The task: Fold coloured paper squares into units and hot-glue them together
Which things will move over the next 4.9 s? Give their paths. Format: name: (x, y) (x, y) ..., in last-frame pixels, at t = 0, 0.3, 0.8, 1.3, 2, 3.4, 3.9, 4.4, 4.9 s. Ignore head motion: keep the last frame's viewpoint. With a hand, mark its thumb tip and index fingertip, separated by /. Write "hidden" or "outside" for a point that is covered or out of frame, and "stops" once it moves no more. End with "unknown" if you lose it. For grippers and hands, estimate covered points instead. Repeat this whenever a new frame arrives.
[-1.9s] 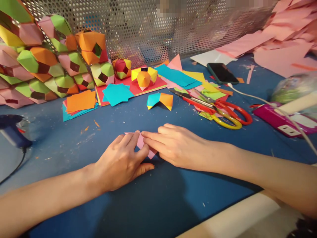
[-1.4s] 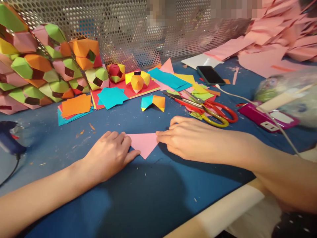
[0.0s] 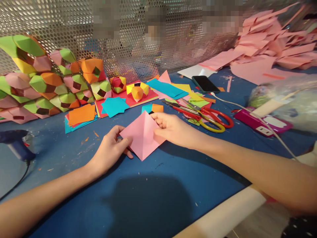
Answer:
pink paper square: (144, 136) (145, 141) (146, 151) (141, 151) (142, 151) (142, 151) (142, 151) (146, 155) (149, 150)
left hand: (134, 137)/(130, 136) (129, 139)/(128, 140) (125, 141)/(127, 143) (126, 142)/(128, 145) (125, 142)/(128, 145) (128, 142)/(133, 143) (138, 154)/(128, 151) (146, 160)/(139, 158) (145, 160)/(138, 157)
right hand: (155, 131)/(144, 125) (151, 137)/(151, 134) (150, 143)/(142, 144) (149, 153)/(147, 153) (151, 156)/(151, 156) (156, 161)/(154, 161) unknown

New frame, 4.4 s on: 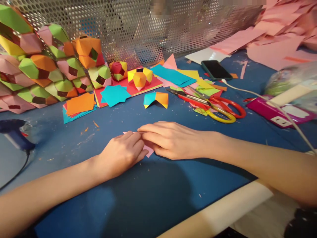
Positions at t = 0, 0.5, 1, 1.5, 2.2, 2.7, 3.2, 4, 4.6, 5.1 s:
pink paper square: (147, 146) (151, 141) (151, 141) (147, 142) (145, 135) (136, 127) (142, 130) (142, 130) (140, 133) (141, 134)
left hand: (147, 151)/(139, 149) (146, 151)/(139, 148) (146, 151)/(142, 145) (144, 149)/(132, 141) (142, 143)/(141, 127) (130, 125)/(131, 120) (136, 128)/(135, 122) (135, 127)/(131, 124) (136, 131)/(142, 122) (136, 132)/(141, 125)
right hand: (150, 146)/(147, 144) (179, 134)/(185, 139) (158, 131)/(157, 133) (156, 138)/(154, 139) (156, 129)/(151, 130) (150, 130)/(145, 107) (151, 131)/(147, 121) (152, 131)/(147, 124) (149, 124)/(156, 126) (150, 124)/(153, 126)

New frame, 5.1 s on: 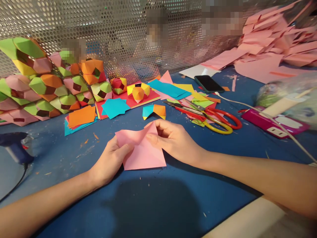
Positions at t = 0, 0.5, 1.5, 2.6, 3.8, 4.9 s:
pink paper square: (140, 147) (138, 137) (131, 141) (138, 145) (142, 144) (141, 153)
left hand: (135, 144)/(141, 137) (130, 137)/(127, 136) (129, 136)/(127, 130) (133, 143)/(135, 136) (127, 138)/(125, 127) (131, 144)/(139, 137)
right hand: (149, 136)/(152, 138) (150, 135)/(146, 127) (149, 132)/(148, 127) (149, 134)/(148, 136) (150, 137)/(157, 139) (147, 145)/(143, 143)

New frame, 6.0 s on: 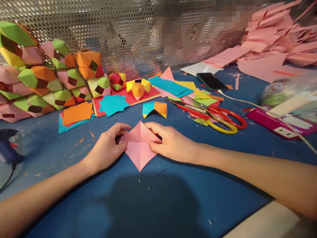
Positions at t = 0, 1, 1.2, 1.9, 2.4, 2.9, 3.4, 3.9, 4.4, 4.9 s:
pink paper square: (140, 145) (139, 142) (139, 131) (137, 140) (139, 146) (145, 147) (148, 159) (146, 167) (139, 164) (138, 165)
left hand: (124, 142)/(132, 130) (127, 136)/(127, 121) (120, 124)/(116, 115) (132, 138)/(134, 127) (131, 139)/(134, 132) (142, 137)/(144, 138) (141, 150)/(141, 159) (137, 160)/(139, 165) (135, 156)/(137, 159) (133, 156)/(137, 160)
right hand: (152, 142)/(139, 128) (152, 138)/(146, 136) (149, 133)/(145, 126) (145, 135)/(148, 134) (147, 131)/(145, 129) (147, 134)/(148, 137) (146, 141)/(145, 145) (142, 148)/(140, 151) (135, 154)/(135, 154) (133, 156)/(143, 162)

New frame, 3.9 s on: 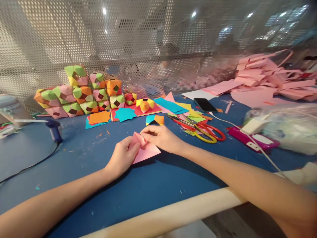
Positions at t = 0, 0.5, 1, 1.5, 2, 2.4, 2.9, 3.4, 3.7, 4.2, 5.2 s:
pink paper square: (143, 149) (140, 148) (139, 148) (138, 149) (144, 151) (143, 158) (141, 155) (133, 155) (133, 151) (135, 152) (134, 157)
left hand: (139, 144)/(139, 149) (137, 142)/(138, 147) (136, 141)/(138, 147) (137, 142)/(137, 147) (129, 135)/(132, 141) (132, 137)/(132, 147) (138, 143)/(138, 144) (131, 138)/(131, 146) (128, 145)/(135, 143) (132, 146)/(133, 148) (133, 147)/(137, 149)
right hand: (142, 135)/(141, 139) (137, 139)/(138, 141) (137, 140)/(142, 145) (138, 140)/(139, 143) (143, 141)/(144, 144) (141, 146)/(142, 149) (141, 144)/(141, 147) (135, 143)/(140, 147) (136, 141)/(138, 146) (136, 143)/(136, 148) (140, 147)/(133, 148)

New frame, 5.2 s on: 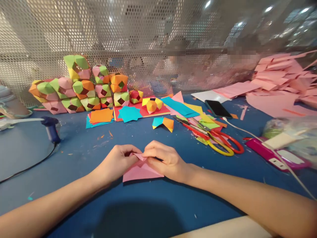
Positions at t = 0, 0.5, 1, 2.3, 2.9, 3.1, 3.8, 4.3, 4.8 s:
pink paper square: (142, 169) (141, 165) (140, 162) (144, 161) (143, 166) (140, 161) (142, 164) (143, 170) (143, 166)
left hand: (141, 157)/(145, 160) (140, 159)/(145, 158) (144, 153)/(146, 155) (144, 151)/(147, 151) (144, 154)/(146, 156) (142, 151)/(142, 156) (142, 153)/(144, 159) (143, 157)/(146, 162) (140, 155)/(148, 155)
right hand: (149, 157)/(141, 159) (153, 158)/(142, 160) (151, 160)/(142, 158) (149, 153)/(145, 153) (148, 155)/(144, 156) (146, 156)/(144, 148) (146, 153)/(146, 158) (144, 158)/(145, 162) (145, 155)/(147, 160)

